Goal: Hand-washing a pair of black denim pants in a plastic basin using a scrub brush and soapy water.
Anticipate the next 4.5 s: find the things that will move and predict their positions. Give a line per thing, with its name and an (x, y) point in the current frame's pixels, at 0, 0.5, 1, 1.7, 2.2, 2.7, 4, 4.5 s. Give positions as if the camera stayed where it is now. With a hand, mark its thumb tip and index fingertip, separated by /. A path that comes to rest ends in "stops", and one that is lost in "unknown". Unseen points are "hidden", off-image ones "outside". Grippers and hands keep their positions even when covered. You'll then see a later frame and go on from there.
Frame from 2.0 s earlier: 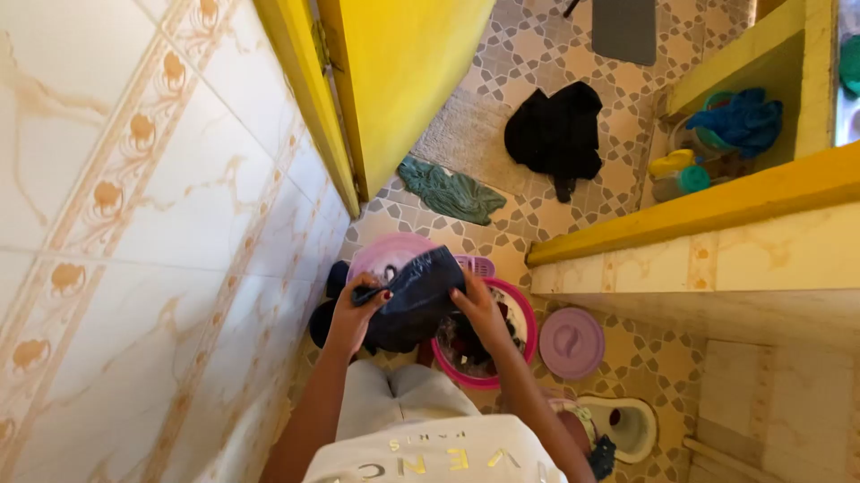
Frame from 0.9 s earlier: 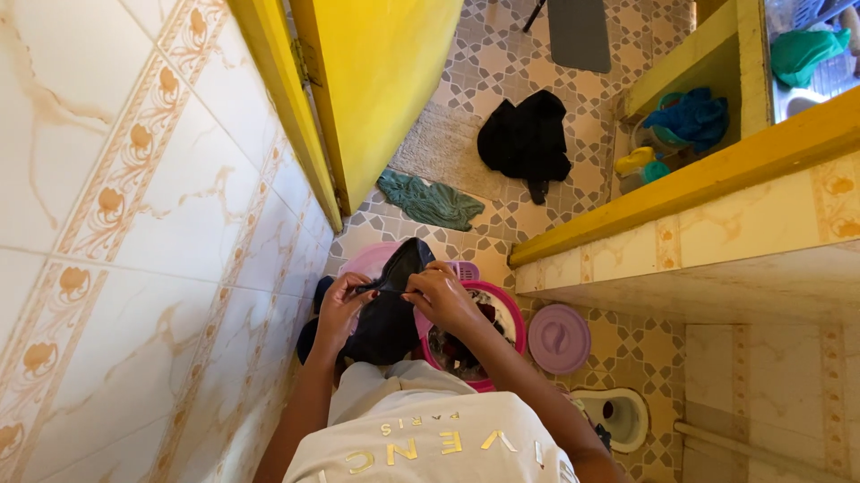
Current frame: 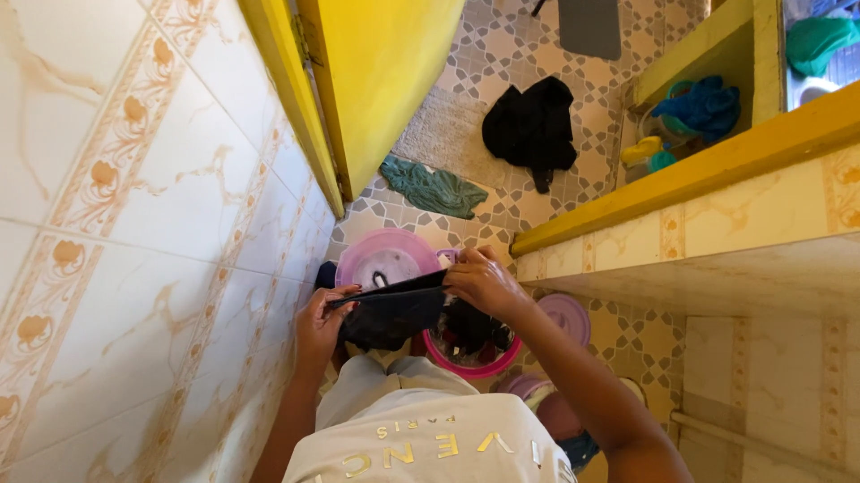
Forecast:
black denim pants: (392, 313) (378, 303) (388, 308) (395, 315) (394, 382) (403, 405) (385, 304) (373, 290)
left hand: (352, 304)/(347, 302) (343, 285)/(333, 285) (341, 305)/(332, 303) (350, 321)/(338, 319) (355, 427)/(345, 417) (376, 460)/(369, 448) (361, 308)/(360, 308) (350, 290)/(343, 288)
right hand: (447, 294)/(445, 285) (447, 296)/(441, 281) (448, 300)/(443, 286) (455, 301)/(450, 292) (491, 400)/(474, 381) (508, 441)/(499, 428) (398, 285)/(401, 277) (381, 271)/(387, 265)

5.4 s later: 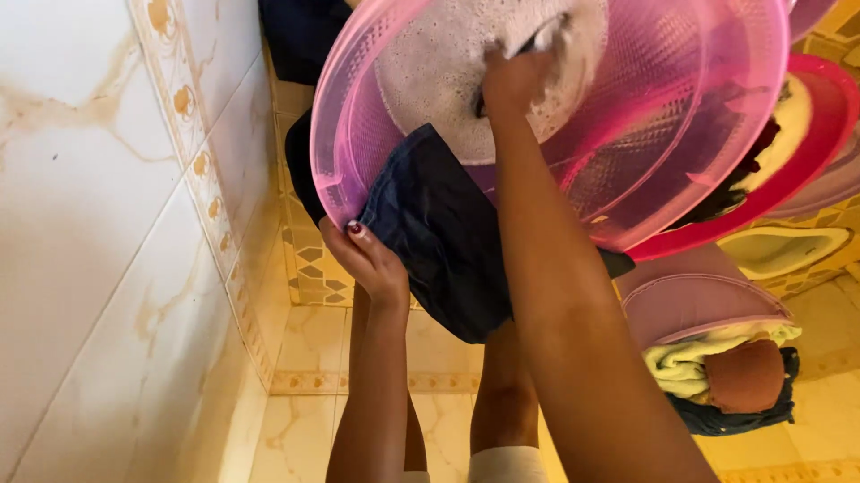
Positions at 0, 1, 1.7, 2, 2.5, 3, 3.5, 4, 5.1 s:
black denim pants: (443, 235) (438, 250) (483, 259) (509, 265) (462, 242) (455, 277) (488, 261) (492, 258) (394, 254)
black scrub brush with green bristles: (524, 56) (436, 98) (384, 234) (438, 165) (517, 65) (465, 192) (391, 197) (389, 208) (441, 273)
left hand: (352, 228)/(332, 208) (355, 235)/(336, 224) (355, 231)/(339, 215) (350, 242)/(337, 222) (346, 235)/(343, 205) (384, 218)/(346, 199) (367, 245)/(348, 238) (348, 244)/(361, 219) (333, 253)/(350, 245)
right hand: (477, 45)/(538, 59) (427, 97)/(453, 86) (381, 193)/(412, 147) (448, 130)/(494, 98) (519, 31)/(574, 21) (481, 195)/(470, 141) (392, 173)/(423, 134) (391, 186)/(422, 146) (439, 267)/(469, 206)

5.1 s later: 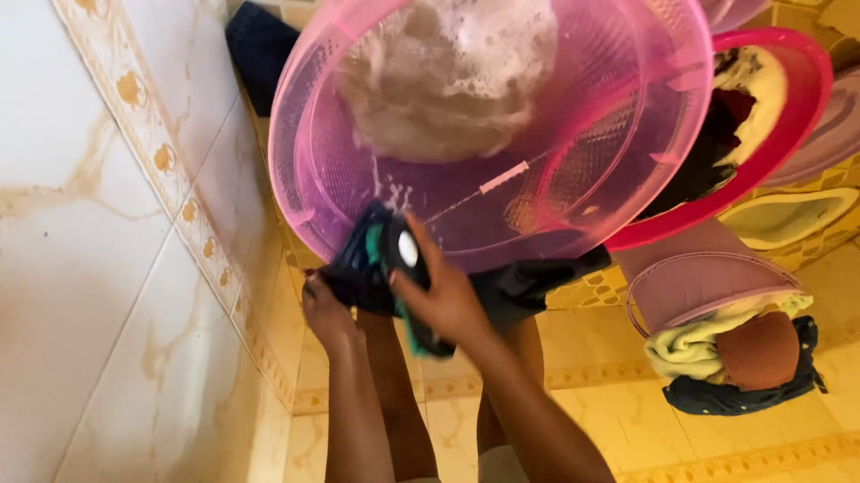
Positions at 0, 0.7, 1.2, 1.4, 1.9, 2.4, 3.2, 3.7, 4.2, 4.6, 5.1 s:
black denim pants: (365, 268) (379, 265) (404, 274) (401, 272) (402, 275) (399, 271) (397, 272) (398, 271) (371, 244) (399, 281) (392, 281)
black scrub brush with green bristles: (404, 282) (400, 247) (443, 150) (472, 136) (454, 155) (448, 163) (469, 102) (437, 190) (386, 329) (421, 169) (402, 127)
left hand: (305, 276)/(323, 265) (340, 233)/(325, 223) (334, 231)/(311, 222) (333, 233)/(319, 226) (334, 234)/(326, 228) (335, 233)/(321, 230) (336, 235)/(319, 226) (335, 233)/(317, 227) (327, 242)/(330, 237) (338, 246)/(326, 238) (330, 246)/(318, 232)
right hand: (394, 278)/(417, 215) (391, 220)/(404, 174) (430, 138)/(462, 93) (461, 119)/(478, 87) (456, 131)/(448, 120) (460, 138)/(439, 148) (461, 117)/(482, 68) (419, 135)/(431, 132) (377, 350)/(419, 268) (403, 154)/(430, 123) (383, 149)/(406, 110)

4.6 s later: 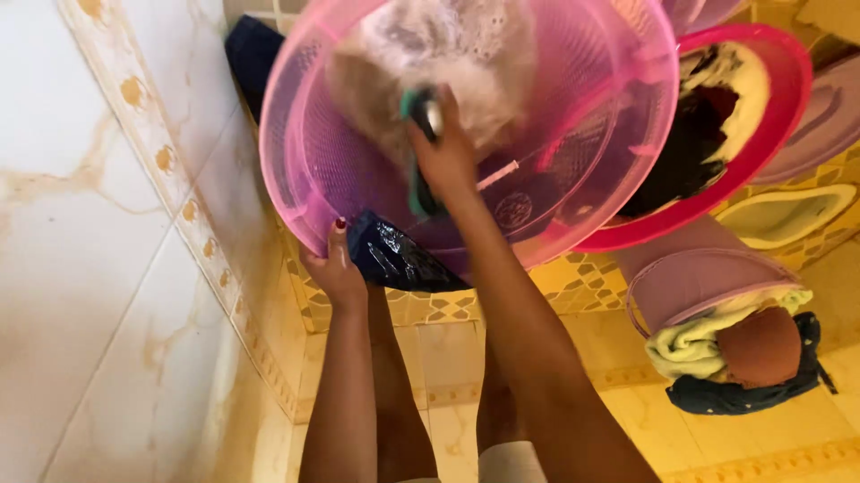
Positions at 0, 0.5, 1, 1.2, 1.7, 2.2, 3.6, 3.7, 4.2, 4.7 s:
black denim pants: (399, 259) (393, 258) (376, 254) (366, 272) outside hidden hidden hidden hidden hidden
black scrub brush with green bristles: (423, 148) (405, 106) (447, 105) (478, 104) stops
left hand: (339, 221)/(327, 215) (331, 220)/(319, 208) (346, 267)/(341, 256) (355, 306)/(345, 295) outside unknown
right hand: (406, 130)/(432, 101) (385, 128)/(409, 89) (455, 240)/(432, 211) (465, 288)/(430, 262) outside outside outside outside outside/(525, 450) outside

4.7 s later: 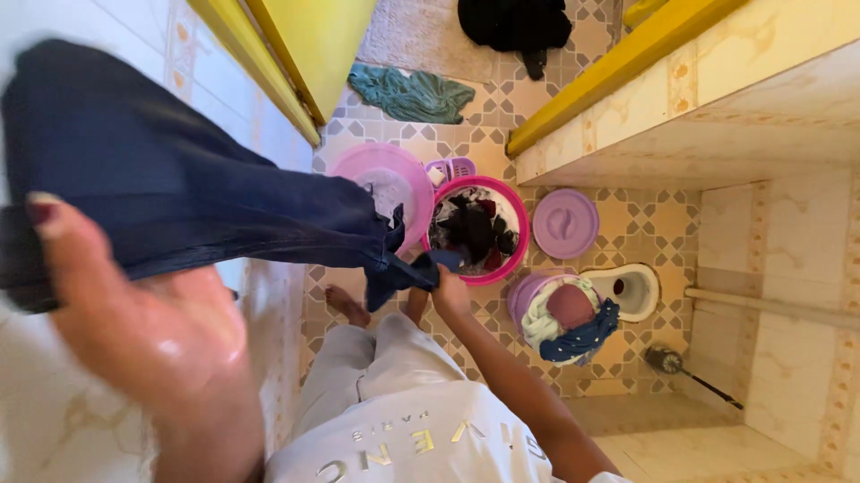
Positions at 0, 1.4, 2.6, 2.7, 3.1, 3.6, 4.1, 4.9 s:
black denim pants: (215, 195) (341, 251) (344, 248) (341, 251) (349, 237) (364, 221) (369, 226) (368, 239)
left hand: (58, 225)/(64, 173) (282, 295)/(290, 290) (297, 298)/(313, 295) (288, 299)/(298, 287) (318, 294)/(337, 290) (333, 301)/(347, 316) (339, 250)/(332, 261) (336, 291)/(328, 314)
right hand: (434, 283)/(439, 263) (417, 271)/(414, 267) (402, 260)/(401, 245) (400, 254)/(402, 236) (347, 293)/(348, 246) (366, 278)/(344, 241) (385, 298)/(357, 264) (383, 276)/(382, 277)

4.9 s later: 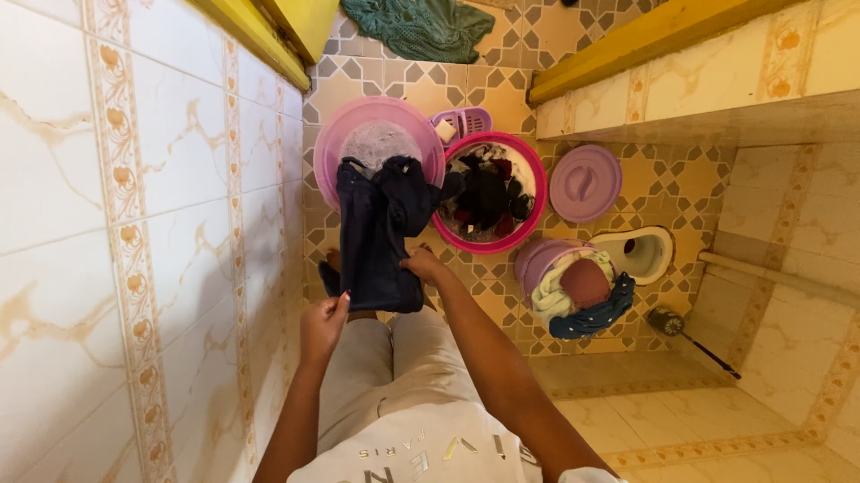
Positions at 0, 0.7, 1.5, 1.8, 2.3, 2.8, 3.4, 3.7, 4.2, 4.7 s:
black denim pants: (382, 228) (397, 236) (385, 210) (382, 204) (394, 201) stops
left hand: (349, 294)/(340, 318) (369, 253)/(364, 266) (365, 254)/(368, 256) (357, 249)/(360, 255) (371, 192)/(365, 196) (342, 210)/(338, 216) (329, 197)/(319, 192) (389, 239)/(395, 244) (387, 243)/(388, 244) (396, 251)/(394, 251)
right hand: (397, 265)/(395, 264) (422, 289)/(417, 285) (399, 237)/(397, 242) (379, 229)/(383, 239) (426, 234)/(430, 246) (387, 260)/(396, 263) (456, 221)/(457, 218) (447, 205)/(448, 196) (459, 221)/(464, 224) (443, 204)/(457, 189)

